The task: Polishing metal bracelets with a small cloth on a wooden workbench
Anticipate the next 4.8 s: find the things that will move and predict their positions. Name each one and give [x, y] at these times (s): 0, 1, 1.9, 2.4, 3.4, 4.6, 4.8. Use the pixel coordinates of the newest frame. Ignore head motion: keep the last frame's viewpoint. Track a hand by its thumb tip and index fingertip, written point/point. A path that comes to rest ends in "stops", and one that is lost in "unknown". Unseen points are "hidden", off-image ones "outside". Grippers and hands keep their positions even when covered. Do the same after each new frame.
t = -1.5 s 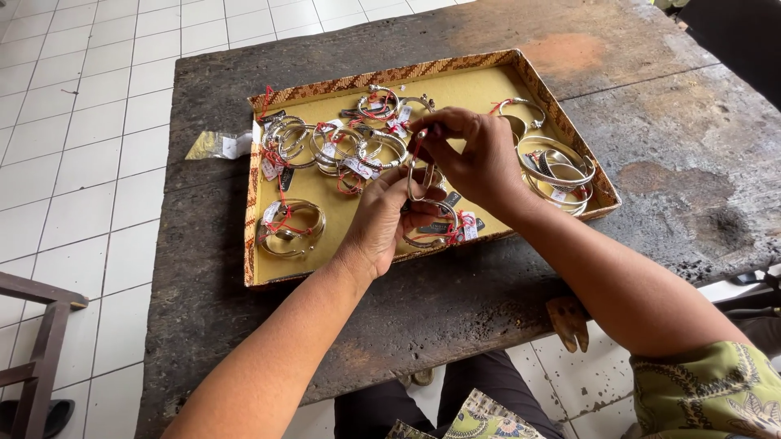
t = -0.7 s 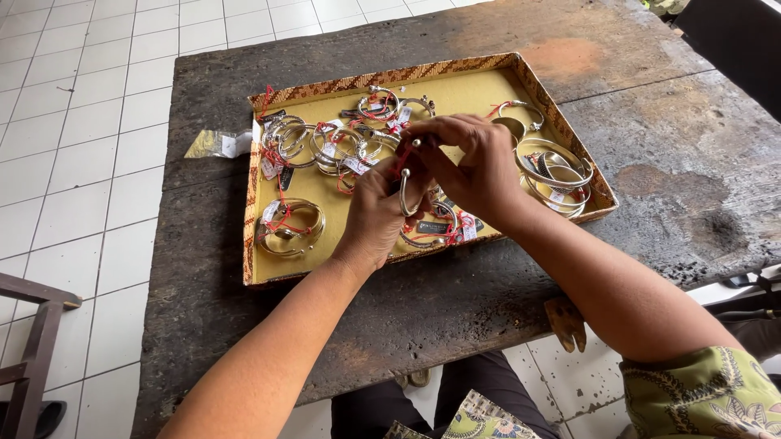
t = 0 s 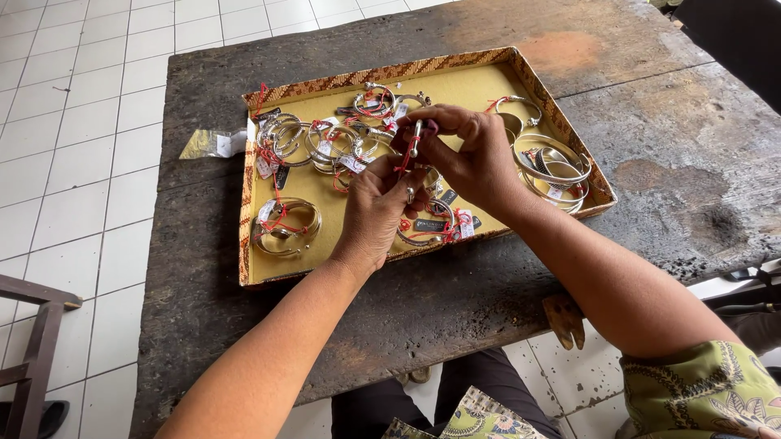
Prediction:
silver open bracelet with red string tag: [412, 159] [417, 163] [408, 157] [415, 157] [407, 133] [426, 140] [427, 144]
small maroon polishing cloth: [425, 128] [431, 120] [420, 133] [431, 125] [433, 112] [439, 116] [450, 127]
left hand: [426, 168]/[425, 167] [427, 181]/[424, 188] [415, 167]/[416, 167] [400, 149]/[407, 132] [382, 142]/[402, 145] [419, 162]/[435, 173] [414, 162]/[430, 170]
right hand: [413, 133]/[401, 124] [429, 118]/[426, 126] [406, 142]/[404, 147] [427, 122]/[413, 113] [426, 109]/[407, 77] [436, 96]/[439, 141] [429, 121]/[453, 137]

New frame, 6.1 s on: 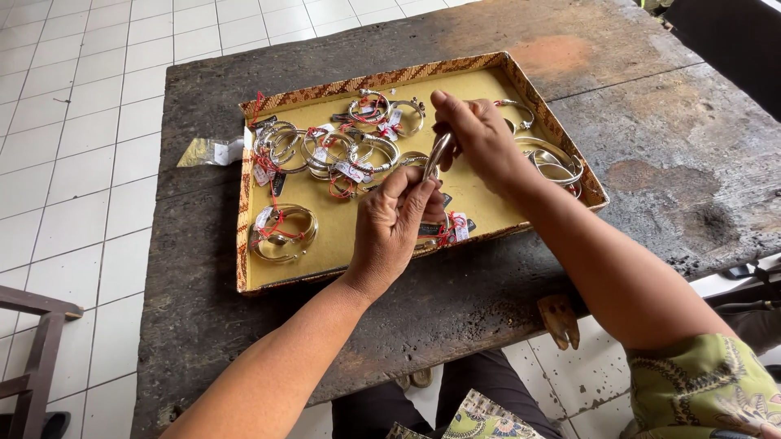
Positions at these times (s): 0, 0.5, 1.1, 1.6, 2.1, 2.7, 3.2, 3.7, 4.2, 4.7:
silver open bracelet with red string tag: [436, 156] [424, 168] [424, 169] [419, 178] [397, 168] [410, 151] [405, 136] [433, 149] [443, 168] [404, 117]
small maroon polishing cloth: [448, 138] hidden hidden [432, 163] [428, 145] [425, 127] [427, 126] [444, 112] [433, 134] hidden
left hand: [429, 181]/[437, 188] [427, 182]/[438, 190] [426, 180]/[435, 185] [411, 168]/[444, 199] [400, 163]/[413, 152] [404, 174]/[420, 174] [400, 168]/[425, 178] [396, 166]/[419, 192] [420, 176]/[442, 200] [391, 160]/[413, 178]
right hand: [431, 95]/[453, 149] [410, 134]/[428, 158] [411, 130]/[441, 161] [404, 151]/[439, 171] [417, 134]/[400, 127] [416, 133]/[413, 128] [413, 135]/[404, 151] [452, 88]/[431, 145] [427, 105]/[433, 148] [413, 129]/[402, 155]

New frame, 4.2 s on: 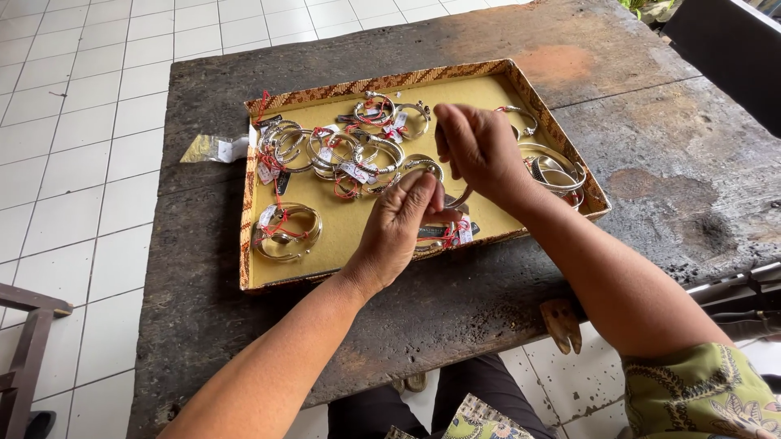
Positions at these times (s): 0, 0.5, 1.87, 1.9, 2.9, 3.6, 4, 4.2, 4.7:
silver open bracelet with red string tag: [451, 171] [414, 120] [423, 155] [424, 155] [425, 156] [417, 154] [417, 155] [425, 145] [422, 145]
small maroon polishing cloth: [442, 137] hidden hidden hidden [430, 129] [444, 129] [453, 128] [458, 128] [444, 132]
left hand: [429, 178]/[449, 203] [402, 161]/[422, 179] [423, 168]/[432, 161] [424, 169]/[433, 162] [421, 170]/[433, 169] [412, 161]/[429, 163] [409, 164]/[421, 176] [401, 161]/[417, 177] [406, 166]/[426, 181]
right hand: [437, 108]/[441, 151] [422, 132]/[409, 157] [416, 127]/[401, 134] [422, 120]/[406, 133] [431, 115]/[428, 137] [423, 136]/[414, 131] [420, 145]/[417, 140] [431, 151]/[423, 156] [416, 154]/[411, 153]

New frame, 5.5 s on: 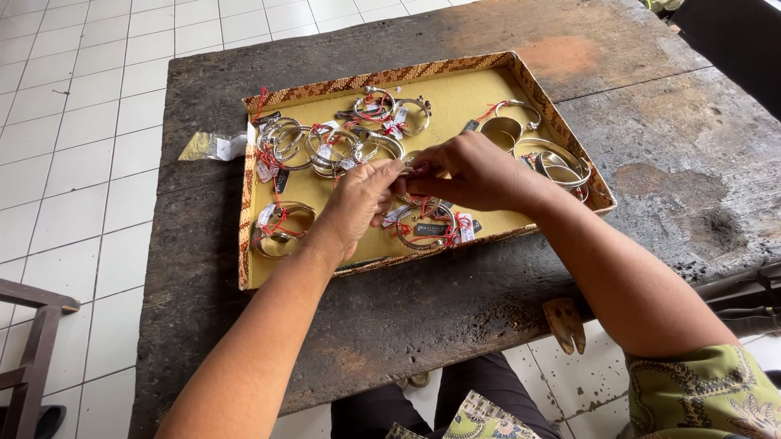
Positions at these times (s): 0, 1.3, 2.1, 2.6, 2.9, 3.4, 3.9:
silver open bracelet with red string tag: [409, 168] [384, 164] [381, 159] [363, 179] [377, 171] [367, 178] [375, 172]
small maroon polishing cloth: hidden [397, 176] [397, 176] [392, 209] [402, 179] [388, 202] hidden
left hand: [400, 158]/[414, 179] [357, 150]/[394, 143] [369, 146]/[395, 133] [335, 135]/[397, 126] [390, 158]/[386, 111] [336, 142]/[374, 133] [339, 134]/[395, 135]
right hand: [406, 187]/[411, 185] [378, 187]/[385, 183] [379, 191]/[392, 189] [384, 213]/[388, 204] [377, 193]/[388, 198] [378, 206]/[385, 207] [405, 165]/[373, 172]

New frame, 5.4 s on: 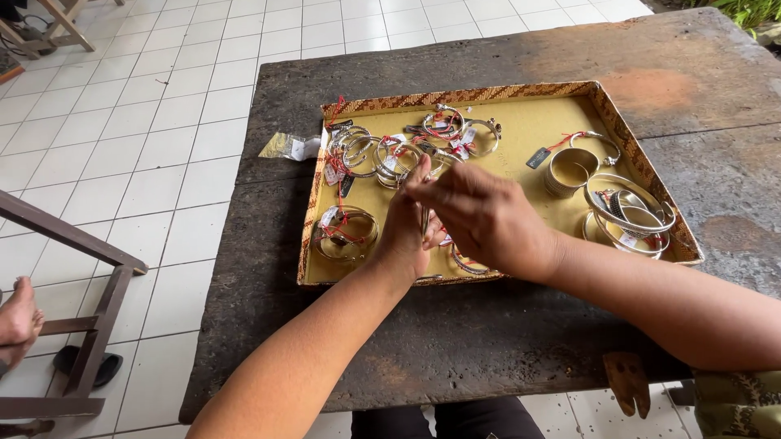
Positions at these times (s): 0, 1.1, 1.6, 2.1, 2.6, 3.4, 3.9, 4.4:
silver open bracelet with red string tag: [426, 213] [444, 222] [442, 228] [452, 230] [452, 224] [440, 222] [443, 231] [453, 225]
small maroon polishing cloth: hidden hidden [449, 202] [457, 194] [451, 191] [430, 220] [435, 211] [451, 196]
left hand: [424, 165]/[446, 179] [454, 167]/[460, 188] [450, 172]/[459, 186] [456, 180]/[472, 200] [456, 178]/[464, 210] [446, 165]/[468, 190] [460, 168]/[472, 200] [457, 185]/[471, 191]
right hand: [435, 200]/[417, 197] [457, 206]/[435, 208] [464, 209]/[434, 210] [475, 204]/[446, 206] [472, 194]/[453, 189] [436, 236]/[426, 244] [456, 218]/[439, 223] [466, 203]/[445, 201]

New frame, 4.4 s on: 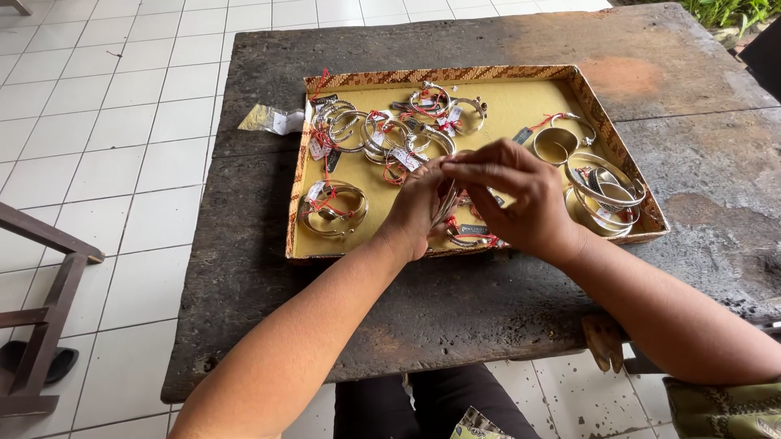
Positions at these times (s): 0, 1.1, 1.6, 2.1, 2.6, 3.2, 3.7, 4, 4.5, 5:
silver open bracelet with red string tag: [445, 199] [452, 195] [476, 176] [475, 181] [476, 175] [470, 147] [466, 155] [480, 154] [483, 145] [462, 156]
small maroon polishing cloth: [447, 167] [466, 180] [477, 146] [481, 145] [480, 148] [505, 115] [496, 132] [491, 141] [502, 128] hidden
left hand: [448, 160]/[460, 167] [451, 168]/[457, 174] [478, 166]/[480, 166] [481, 177]/[481, 184] [484, 173]/[482, 184] [453, 144]/[446, 151] [476, 157]/[467, 158] [486, 170]/[473, 167] [478, 160]/[482, 162] [467, 160]/[469, 169]
right hand: [461, 174]/[442, 172] [449, 207]/[445, 210] [485, 150]/[476, 137] [491, 146]/[471, 150] [487, 147]/[475, 131] [500, 124]/[499, 101] [483, 143]/[467, 139] [486, 146]/[483, 141] [496, 131]/[492, 116] [487, 157]/[460, 142]

